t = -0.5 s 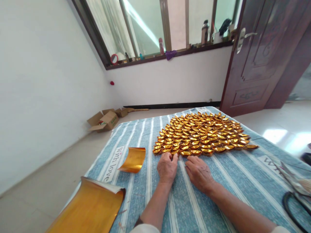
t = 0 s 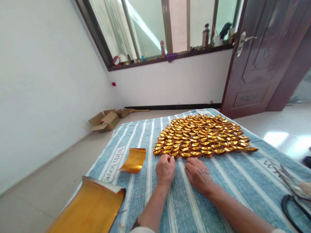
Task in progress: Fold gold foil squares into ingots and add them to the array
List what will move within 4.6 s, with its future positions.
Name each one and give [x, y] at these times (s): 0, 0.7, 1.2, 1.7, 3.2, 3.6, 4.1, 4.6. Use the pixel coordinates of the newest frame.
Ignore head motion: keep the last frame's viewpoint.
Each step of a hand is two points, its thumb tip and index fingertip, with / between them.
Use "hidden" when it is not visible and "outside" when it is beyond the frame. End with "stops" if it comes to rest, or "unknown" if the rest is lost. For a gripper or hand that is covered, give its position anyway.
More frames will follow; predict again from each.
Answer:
small gold foil square: [134, 161] [134, 161] [138, 173] [177, 205] [193, 216] [190, 208] [190, 212] [187, 211]
left hand: [171, 157]/[171, 162] [151, 165]/[150, 162] [163, 181]/[158, 177] outside/[203, 231] outside [178, 232]/[181, 231] [175, 229]/[175, 218] outside
right hand: [187, 167]/[187, 172] [186, 168]/[187, 174] [187, 168]/[188, 175] [188, 169]/[189, 175] [215, 201]/[214, 213] [216, 217]/[211, 214] [211, 210]/[211, 215] [208, 207]/[207, 212]

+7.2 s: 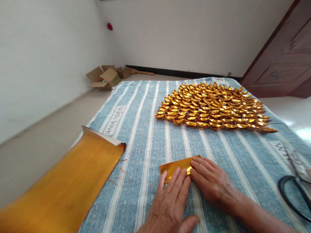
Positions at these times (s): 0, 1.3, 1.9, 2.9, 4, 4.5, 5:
left hand: [190, 212]/[191, 180] [191, 218]/[191, 177] [191, 220]/[189, 176] [194, 223]/[188, 176] [198, 231]/[190, 178] [173, 210]/[173, 180] [159, 201]/[163, 182]
right hand: [196, 178]/[188, 173] [196, 180]/[188, 172] [197, 180]/[188, 173] [197, 184]/[189, 177] [190, 194]/[186, 178] [191, 191]/[186, 177] [191, 192]/[186, 178]

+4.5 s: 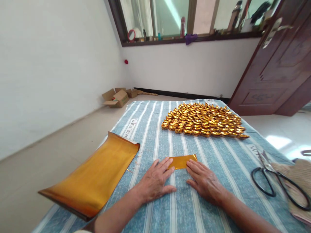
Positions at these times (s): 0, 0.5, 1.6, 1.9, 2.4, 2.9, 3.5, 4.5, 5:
left hand: [175, 191]/[175, 171] [165, 186]/[168, 172] [173, 164]/[174, 165] [171, 165]/[173, 164] [176, 165]/[179, 169] [179, 172]/[181, 167] [179, 178]/[178, 167] stops
right hand: [189, 180]/[185, 169] [189, 180]/[184, 169] [189, 175]/[185, 170] [186, 165]/[188, 168] [183, 166]/[182, 169] [180, 169]/[180, 173] [182, 167]/[184, 166] [192, 152]/[193, 154] [195, 150]/[195, 152]

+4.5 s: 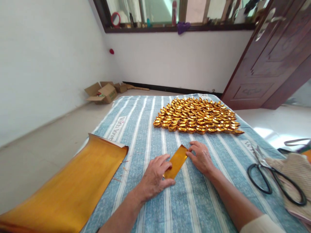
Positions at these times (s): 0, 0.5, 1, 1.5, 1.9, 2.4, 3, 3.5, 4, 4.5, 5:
left hand: [172, 184]/[172, 170] [172, 184]/[172, 169] [173, 184]/[172, 170] [173, 184]/[173, 169] [169, 184]/[171, 173] [168, 183]/[171, 176] [167, 179]/[170, 177] [171, 172]/[168, 176] [169, 175]/[168, 177] [167, 171]/[166, 176] [183, 197]/[180, 185]
right hand: [188, 152]/[188, 154] [190, 149]/[190, 152] [192, 149]/[189, 150] [173, 178]/[175, 180] [173, 177]/[173, 178] [172, 177]/[173, 178] [172, 177]/[172, 178] [175, 173]/[174, 178] [176, 171]/[176, 177] [175, 169]/[177, 175] [176, 168]/[178, 174]

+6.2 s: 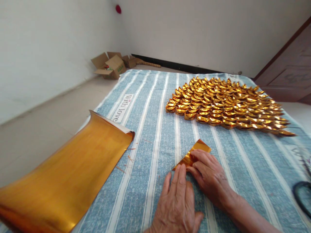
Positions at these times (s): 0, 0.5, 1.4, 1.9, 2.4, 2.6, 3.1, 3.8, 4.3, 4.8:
left hand: [201, 212]/[192, 181] [202, 212]/[192, 180] [202, 211]/[191, 178] [203, 209]/[192, 175] [198, 207]/[192, 173] [198, 208]/[192, 172] [198, 207]/[192, 173] [198, 206]/[189, 170] [191, 204]/[181, 171] [187, 201]/[179, 171]
right hand: [190, 165]/[191, 171] [189, 165]/[192, 171] [189, 165]/[192, 170] [189, 165]/[192, 169] [190, 163]/[195, 167] [189, 162]/[195, 167] [188, 163]/[194, 166] [187, 164]/[195, 166] [190, 164]/[198, 167] [194, 163]/[199, 163]

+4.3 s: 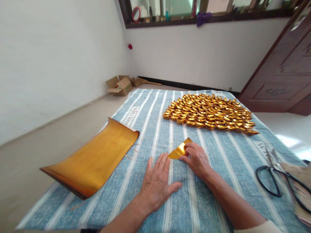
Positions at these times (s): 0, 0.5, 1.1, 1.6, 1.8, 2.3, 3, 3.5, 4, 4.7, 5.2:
small gold foil square: [181, 150] [181, 150] [182, 149] [180, 156] [179, 157] [181, 161] [178, 164] [179, 163] [180, 160] [181, 158] [181, 153]
left hand: [179, 183]/[173, 160] [176, 181]/[171, 160] [173, 161]/[169, 157] [172, 153]/[165, 148] [171, 156]/[168, 153] [169, 158]/[175, 155] [184, 154]/[198, 143] [179, 153]/[187, 155] [181, 155]/[188, 151] [174, 168]/[183, 159] [175, 164]/[176, 164]
right hand: [180, 155]/[186, 157] [183, 155]/[187, 155] [189, 145]/[193, 145] [190, 150]/[194, 157] [189, 153]/[192, 160] [189, 156]/[192, 160] [187, 152]/[183, 152] [186, 153]/[184, 156] [186, 154]/[182, 155] [183, 165]/[182, 161] [183, 159]/[185, 162]

